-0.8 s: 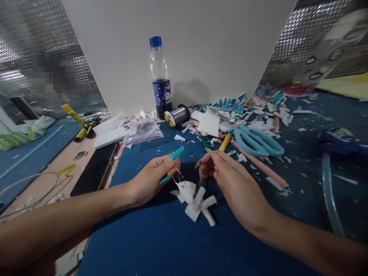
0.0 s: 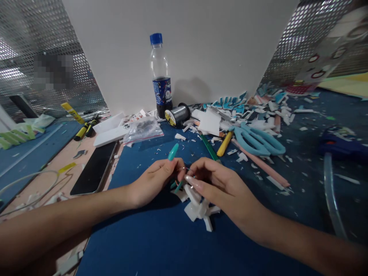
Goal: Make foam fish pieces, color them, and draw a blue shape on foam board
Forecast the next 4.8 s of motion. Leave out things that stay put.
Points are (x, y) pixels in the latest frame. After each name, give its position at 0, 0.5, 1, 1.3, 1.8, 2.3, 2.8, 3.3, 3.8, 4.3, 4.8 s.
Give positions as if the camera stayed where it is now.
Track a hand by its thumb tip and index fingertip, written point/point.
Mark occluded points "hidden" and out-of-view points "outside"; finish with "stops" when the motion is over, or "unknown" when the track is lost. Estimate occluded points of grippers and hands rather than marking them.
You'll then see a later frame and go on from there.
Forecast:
segmented foam fish: (197, 205) (197, 205) (197, 205) (197, 206) (197, 205) (196, 202) (194, 194) (192, 191) (188, 187) (188, 179) (188, 178)
left hand: (179, 154)/(179, 181) (182, 154)/(181, 177) (183, 155)/(179, 172) (186, 159)/(180, 172) (186, 159)/(179, 173) (183, 159)/(179, 166) (181, 156)/(181, 159) (178, 153)/(176, 160) (172, 144)/(173, 154) (164, 143)/(171, 146) (163, 143)/(175, 146)
right hand: (190, 175)/(189, 179) (194, 168)/(194, 179) (194, 168)/(196, 180) (193, 169)/(196, 180) (193, 168)/(195, 180) (192, 167)/(194, 177) (194, 171)/(188, 178) (188, 181)/(184, 173) (185, 178)/(179, 165) (188, 172)/(180, 157) (194, 163)/(185, 155)

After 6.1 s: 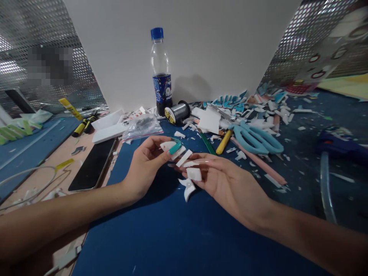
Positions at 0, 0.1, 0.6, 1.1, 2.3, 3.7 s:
segmented foam fish: (185, 162) (184, 160) (184, 158) (183, 157) (182, 154) (178, 158)
left hand: (175, 149)/(170, 141) (173, 148)/(169, 140) (173, 147)/(167, 139) (172, 147)/(166, 140) (171, 146)/(165, 140) (176, 164)/(173, 140)
right hand: (201, 157)/(194, 157) (201, 156)/(195, 155) (193, 157)/(195, 152) (194, 156)/(190, 151) (211, 145)/(206, 139) (219, 159)/(208, 166)

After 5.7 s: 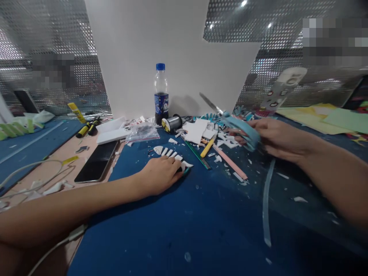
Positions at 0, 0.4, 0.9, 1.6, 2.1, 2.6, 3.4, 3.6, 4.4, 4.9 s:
segmented foam fish: (172, 155) (172, 155) (172, 155) (172, 155) (172, 155) (177, 158) (174, 158) (172, 158) (171, 160) (172, 162)
light blue scissors: (232, 123) (225, 143) (227, 159) (227, 157) (226, 157) (222, 156) (216, 156) (215, 157) (214, 160) (214, 162)
left hand: (182, 171)/(176, 170) (183, 179)/(170, 170) (177, 174)/(177, 177) (174, 172)/(177, 157) (176, 175)/(177, 157) (176, 171)/(171, 154) (176, 171)/(182, 148) (176, 170)/(181, 147) (176, 172)/(181, 152) (176, 173)/(186, 153)
right hand: (233, 131)/(238, 132) (233, 147)/(238, 145) (237, 160)/(245, 159) (243, 156)/(239, 153) (239, 156)/(236, 154) (234, 156)/(232, 151) (229, 156)/(226, 154) (230, 158)/(226, 155) unknown

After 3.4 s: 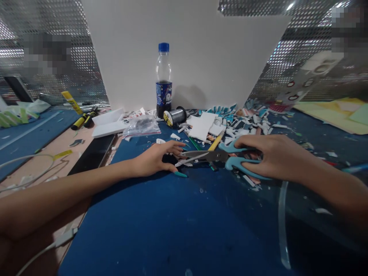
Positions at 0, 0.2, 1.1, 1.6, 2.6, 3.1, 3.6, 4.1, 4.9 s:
segmented foam fish: (175, 156) (173, 156) (173, 158) (173, 161) (169, 161) (164, 159) stops
light blue scissors: (225, 156) (224, 157) (223, 161) (223, 164) (222, 162) (221, 159) (219, 159) (217, 159) (220, 156)
left hand: (178, 172)/(186, 146) (178, 170)/(184, 144) (177, 172)/(184, 149) (178, 173)/(190, 151) (179, 178)/(182, 152) (179, 177)/(176, 145) (179, 175)/(167, 147) (178, 174)/(168, 147) (179, 170)/(169, 144)

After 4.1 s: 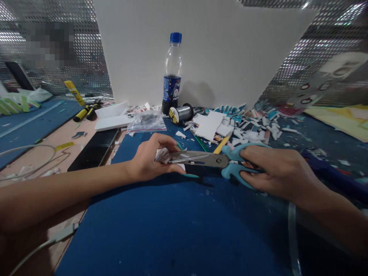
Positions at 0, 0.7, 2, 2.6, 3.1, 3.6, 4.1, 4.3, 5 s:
segmented foam fish: (166, 157) (169, 155) (168, 143) (168, 141) (167, 140) (165, 138) stops
left hand: (186, 175)/(176, 146) (188, 171)/(178, 142) (176, 151)/(169, 126) (176, 149)/(167, 125) (177, 150)/(169, 125) (176, 142)/(173, 130) (177, 143)/(173, 130) (176, 144)/(171, 130) (177, 144)/(168, 129)
right hand: (243, 161)/(246, 167) (246, 159)/(247, 163) (240, 159)/(240, 160) (238, 161)/(238, 161) (242, 160)/(241, 161) (240, 163)/(238, 165) (238, 163)/(236, 164) (238, 163)/(235, 164) (235, 164)/(233, 165)

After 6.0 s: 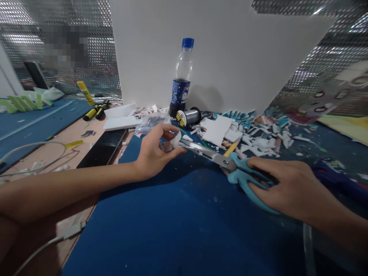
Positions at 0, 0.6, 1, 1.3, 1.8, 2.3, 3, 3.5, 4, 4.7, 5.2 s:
segmented foam fish: (173, 142) (173, 142) (173, 142) (173, 142) (175, 142) (180, 141) (180, 160) (180, 173) (187, 202) (210, 190) (206, 211)
light blue scissors: (234, 167) (232, 167) (232, 167) (231, 167) (237, 161) (231, 160) (225, 159) (224, 160) (225, 157) (238, 149) (250, 157)
left hand: (184, 147)/(178, 132) (186, 148)/(178, 133) (185, 148)/(177, 133) (185, 148)/(178, 133) (185, 147)/(178, 132) (185, 145)/(183, 131) (177, 121)/(194, 141) (196, 152)/(204, 153) (204, 189)/(224, 167) (208, 261)/(220, 197) (200, 233)/(226, 201)
right hand: (243, 173)/(244, 175) (246, 173)/(245, 175) (243, 173)/(243, 175) (245, 174)/(243, 176) (250, 167)/(254, 172) (242, 170)/(245, 169) (235, 172)/(242, 164) (234, 171)/(238, 163) (242, 170)/(242, 159) (257, 160)/(259, 152) (292, 140)/(293, 133)

